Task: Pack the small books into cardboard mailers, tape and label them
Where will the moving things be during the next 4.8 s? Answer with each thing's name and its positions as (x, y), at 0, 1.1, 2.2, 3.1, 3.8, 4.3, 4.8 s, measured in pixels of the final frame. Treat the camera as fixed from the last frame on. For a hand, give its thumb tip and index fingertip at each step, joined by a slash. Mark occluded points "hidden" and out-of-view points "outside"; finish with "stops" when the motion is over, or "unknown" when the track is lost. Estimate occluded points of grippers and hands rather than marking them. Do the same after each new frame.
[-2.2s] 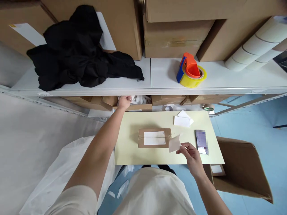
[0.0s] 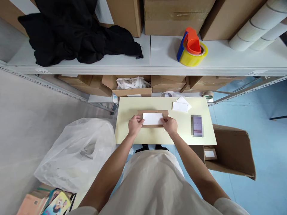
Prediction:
white adhesive shipping label: (152, 119) (153, 119) (153, 122) (260, 176) hidden hidden hidden
small brown cardboard mailer: (152, 118) (152, 118) (153, 121) (240, 163) (221, 144) stops
left hand: (144, 120)/(141, 118) (148, 122)/(146, 112) (144, 120)/(140, 114) (253, 161)/(249, 151) (199, 144)/(196, 137) (128, 152)/(129, 146) (106, 193)/(105, 184)
right hand: (162, 119)/(162, 121) (156, 126)/(159, 115) (168, 123)/(168, 120) (274, 201)/(279, 199) (222, 166)/(219, 158) (145, 146)/(143, 142) (112, 166)/(110, 167)

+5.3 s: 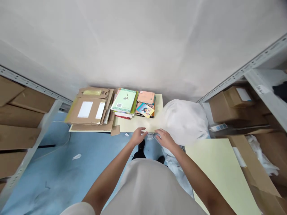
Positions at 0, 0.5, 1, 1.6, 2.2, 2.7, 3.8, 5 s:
small blue and yellow children's book: (145, 110) (143, 109) (141, 117) (167, 133) outside outside outside outside
left hand: (147, 132)/(146, 129) (146, 115)/(143, 113) (139, 120)/(138, 120) (161, 132)/(162, 130) (230, 206)/(223, 194) (242, 211)/(232, 200) (260, 211)/(247, 203) outside/(243, 213)
right hand: (156, 135)/(153, 132) (149, 114)/(148, 110) (146, 123)/(148, 117) (176, 138)/(178, 134) outside outside outside outside

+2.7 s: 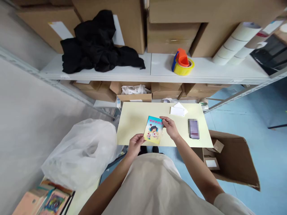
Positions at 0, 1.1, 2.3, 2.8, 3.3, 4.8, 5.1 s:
small blue and yellow children's book: (153, 130) (151, 121) (157, 123) (156, 123) (151, 123) (128, 108) (128, 108)
left hand: (144, 137)/(144, 136) (142, 127)/(143, 128) (148, 130)/(150, 130) (147, 130)/(148, 129) (142, 129)/(144, 129) unknown
right hand: (163, 119)/(160, 118) (155, 112)/(153, 109) (163, 116)/(161, 113) (156, 116)/(154, 112) (157, 124)/(157, 120) (131, 112)/(132, 109) (136, 115)/(137, 110)

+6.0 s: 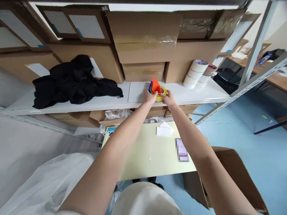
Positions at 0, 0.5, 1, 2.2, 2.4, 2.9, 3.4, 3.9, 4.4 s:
orange and blue tape dispenser with yellow tape: (157, 91) (164, 138) (167, 150) (165, 146) (166, 149) stops
right hand: (159, 92)/(164, 88) (169, 147)/(174, 139) (170, 158)/(175, 150) (160, 152)/(160, 144) (142, 154)/(139, 148) (66, 210)/(61, 209) outside outside outside

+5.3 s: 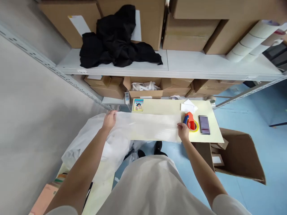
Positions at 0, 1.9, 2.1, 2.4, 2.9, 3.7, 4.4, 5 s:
small blue and yellow children's book: (139, 106) (138, 107) (140, 107) (152, 112) (170, 129) (169, 128) (174, 125) (167, 126)
white foam wrapping sheet: (147, 127) (150, 127) (150, 127) (150, 127) (150, 127) (151, 127) (154, 127) (151, 127)
right hand: (179, 125)/(178, 125) (140, 108)/(140, 108) (142, 109)/(143, 108) (157, 114)/(157, 113) (176, 133)/(175, 132) (173, 131)/(174, 130) (175, 132)/(174, 129) (169, 133)/(167, 130)

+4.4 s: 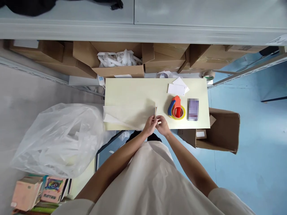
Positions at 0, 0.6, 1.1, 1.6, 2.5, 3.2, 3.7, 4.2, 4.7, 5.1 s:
small blue and yellow children's book: (156, 113) (149, 113) (150, 116) (150, 110) (148, 113) (136, 113) (124, 113) (120, 107) (113, 89) (113, 89)
white foam wrapping sheet: (131, 117) (129, 116) (130, 116) (136, 111) (137, 113) (133, 113) (126, 114) (122, 108) (116, 91) (116, 91)
left hand: (157, 119)/(158, 117) (148, 121)/(146, 117) (148, 120)/(147, 118) (149, 113)/(152, 117) (146, 122)/(146, 119) (134, 122)/(133, 118) unknown
right hand: (155, 123)/(155, 118) (149, 123)/(147, 119) (154, 123)/(155, 119) (147, 122)/(149, 117) (148, 123)/(150, 120) (139, 120)/(140, 117) (125, 122)/(127, 117) (124, 117)/(128, 112) (117, 102)/(120, 95) (117, 104)/(121, 96)

